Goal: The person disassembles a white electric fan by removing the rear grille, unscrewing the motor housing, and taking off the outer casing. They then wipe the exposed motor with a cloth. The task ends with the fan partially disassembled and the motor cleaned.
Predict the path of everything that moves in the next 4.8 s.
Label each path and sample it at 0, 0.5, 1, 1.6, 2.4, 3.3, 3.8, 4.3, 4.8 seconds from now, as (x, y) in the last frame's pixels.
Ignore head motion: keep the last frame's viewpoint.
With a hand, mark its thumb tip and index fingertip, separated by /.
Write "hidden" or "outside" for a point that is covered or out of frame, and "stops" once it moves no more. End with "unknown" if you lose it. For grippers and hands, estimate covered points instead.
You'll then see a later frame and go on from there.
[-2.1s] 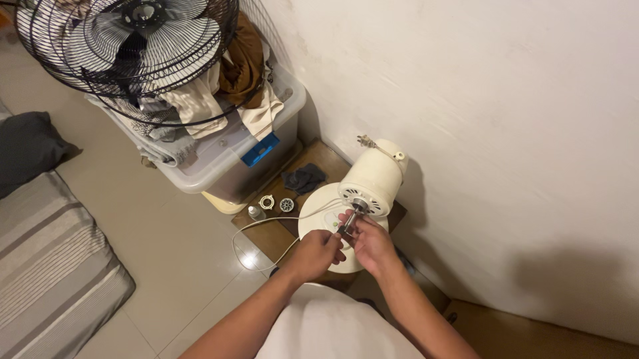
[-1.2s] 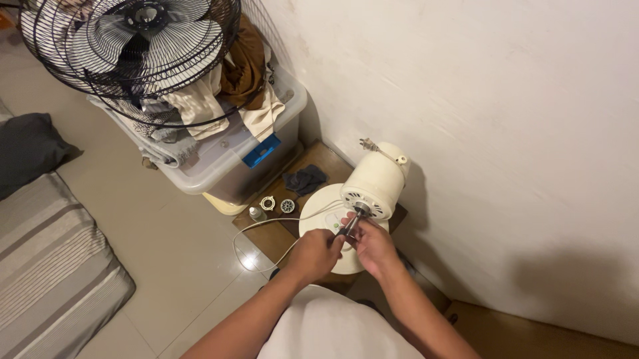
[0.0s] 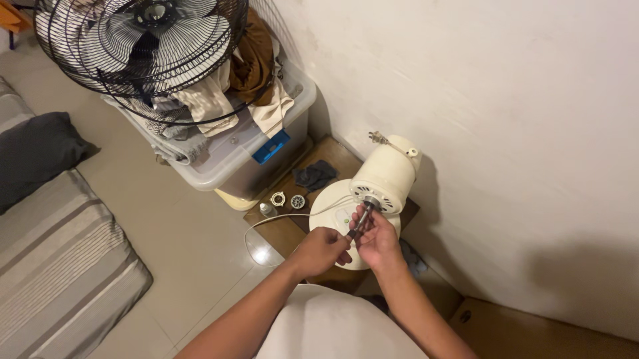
black-handled screwdriver: (352, 233) (340, 237) (324, 245) (287, 240) (271, 239) (282, 232) (293, 230) (287, 238) (287, 238)
left hand: (348, 239)/(346, 252) (331, 243)/(326, 256) (313, 248)/(303, 261) (282, 236)/(278, 250) (266, 233)/(261, 239) (276, 233)/(270, 233) (280, 231)/(280, 229) (275, 241)/(270, 241) (334, 214)/(332, 196)
right hand: (371, 209)/(364, 208) (370, 212)/(363, 211) (364, 219)/(357, 219) (335, 226)/(331, 228) (273, 195)/(277, 199) (282, 219)/(292, 225) (288, 229)/(294, 235) (293, 217)/(299, 224) (389, 247)/(405, 246)

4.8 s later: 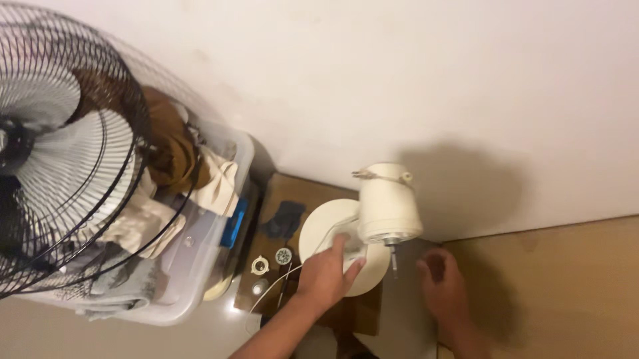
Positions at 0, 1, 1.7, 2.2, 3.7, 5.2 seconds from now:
round white vented motor cover: (390, 236) (383, 248) (382, 251) (381, 251) (355, 309) (305, 190)
left hand: (361, 260)/(346, 239) (374, 257)/(353, 249) (374, 264)/(353, 252) (374, 266)/(352, 253) (331, 321)/(325, 317) (249, 269)/(249, 263)
right hand: (419, 263)/(430, 254) (403, 250)/(416, 244) (404, 263)/(414, 251) (404, 268)/(413, 254) (385, 330)/(377, 325) (301, 232)/(305, 224)

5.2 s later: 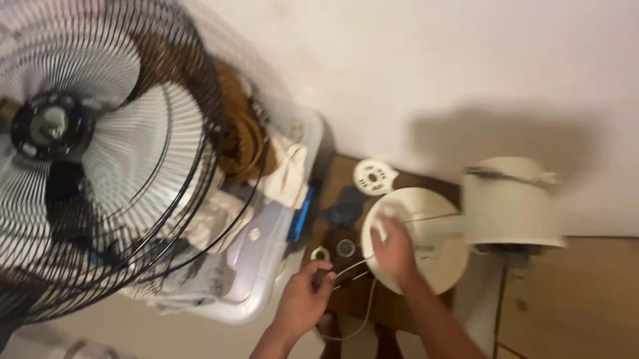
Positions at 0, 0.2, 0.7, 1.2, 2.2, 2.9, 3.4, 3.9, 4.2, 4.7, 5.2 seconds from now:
white electric fan body: (475, 219) (475, 219) (475, 219) (475, 219) (475, 219) (468, 242) (481, 249) (515, 275) (540, 290) (534, 304) (478, 305)
black-handled screwdriver: (342, 283) (342, 283) (342, 283) (333, 273) (530, 269) hidden hidden hidden hidden hidden hidden
white power cord with plug: (485, 173) (485, 173) (485, 173) (485, 173) (485, 173) (482, 192) (507, 209) (559, 233) (605, 255) (616, 291) (545, 319)
left hand: (332, 278)/(329, 270) (359, 277)/(352, 267) (343, 292)/(340, 288) (312, 318)/(310, 319) (461, 340)/(428, 316) (512, 331)/(496, 333) (506, 334)/(491, 338) (522, 341)/(505, 346) (515, 316)/(498, 322) (515, 259)/(487, 265) (497, 239)/(470, 233)
right hand: (375, 231)/(378, 221) (417, 285)/(418, 276) (417, 312)/(417, 301) (338, 279)/(333, 267) (499, 267)/(494, 268) (503, 180)/(500, 206) (524, 200)/(515, 221) (569, 239)/(549, 251) (608, 275)/(588, 288) (628, 328)/(591, 330) (563, 334)/(511, 337)

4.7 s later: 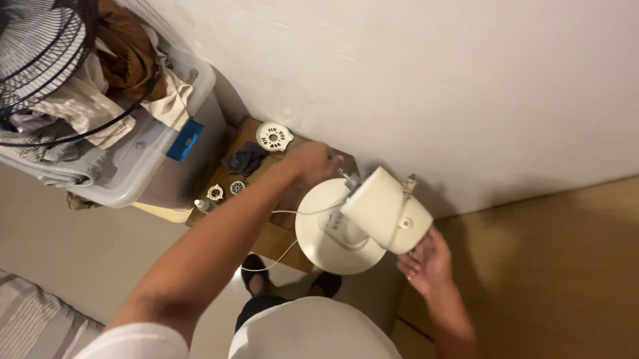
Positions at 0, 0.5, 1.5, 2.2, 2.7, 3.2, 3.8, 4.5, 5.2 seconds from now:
white electric fan body: (374, 214) (332, 214) (333, 214) (326, 212) (328, 212) (325, 218) (325, 222) (326, 221) (314, 215)
white power cord with plug: (409, 185) (361, 210) (353, 208) (322, 234) hidden hidden hidden hidden hidden
left hand: (339, 160)/(328, 171) (337, 150)/(324, 150) (323, 245)/(317, 241) (320, 271)/(310, 267) (287, 251)/(287, 247) (322, 246)/(312, 233) (318, 254)/(316, 232) (311, 245)/(315, 228) (288, 232)/(294, 210)
right hand: (430, 226)/(407, 230) (376, 224)/(344, 232) (374, 217)/(350, 235) (367, 206)/(348, 229) (369, 206)/(349, 229) (366, 208)/(340, 225) (367, 215)/(334, 222) (369, 225)/(335, 225) (349, 230)/(322, 229)

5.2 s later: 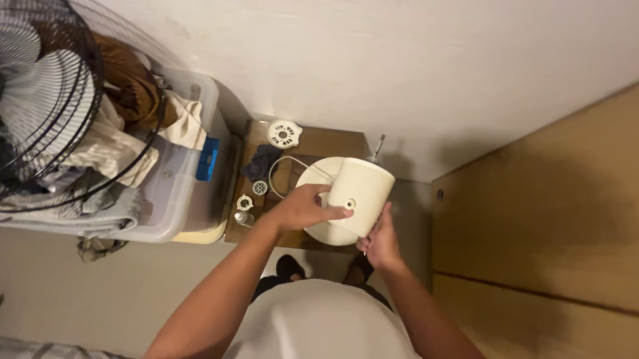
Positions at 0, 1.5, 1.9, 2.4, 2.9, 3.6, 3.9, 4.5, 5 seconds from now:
white electric fan body: (354, 197) (347, 222) (347, 222) (347, 222) (347, 222) (348, 222) (346, 222) (347, 218) (346, 201)
black-handled screwdriver: hidden (323, 278) (321, 293) (341, 307) (326, 294) (326, 285) (326, 279) (326, 270) (329, 256)
left hand: (345, 216)/(337, 197) (319, 290)/(314, 286) (315, 304)/(312, 304) (330, 322)/(326, 308) (330, 306)/(324, 306) (327, 295)/(326, 297) (326, 289)/(329, 294) (324, 277)/(328, 290) (328, 263)/(333, 274)
right hand: (388, 203)/(361, 210) (393, 205)/(394, 191) (385, 238)/(389, 229) (352, 315)/(347, 311) (384, 276)/(380, 272) (373, 203)/(371, 197) (370, 203)/(368, 197) (371, 199)/(368, 195) (372, 182)/(373, 178)

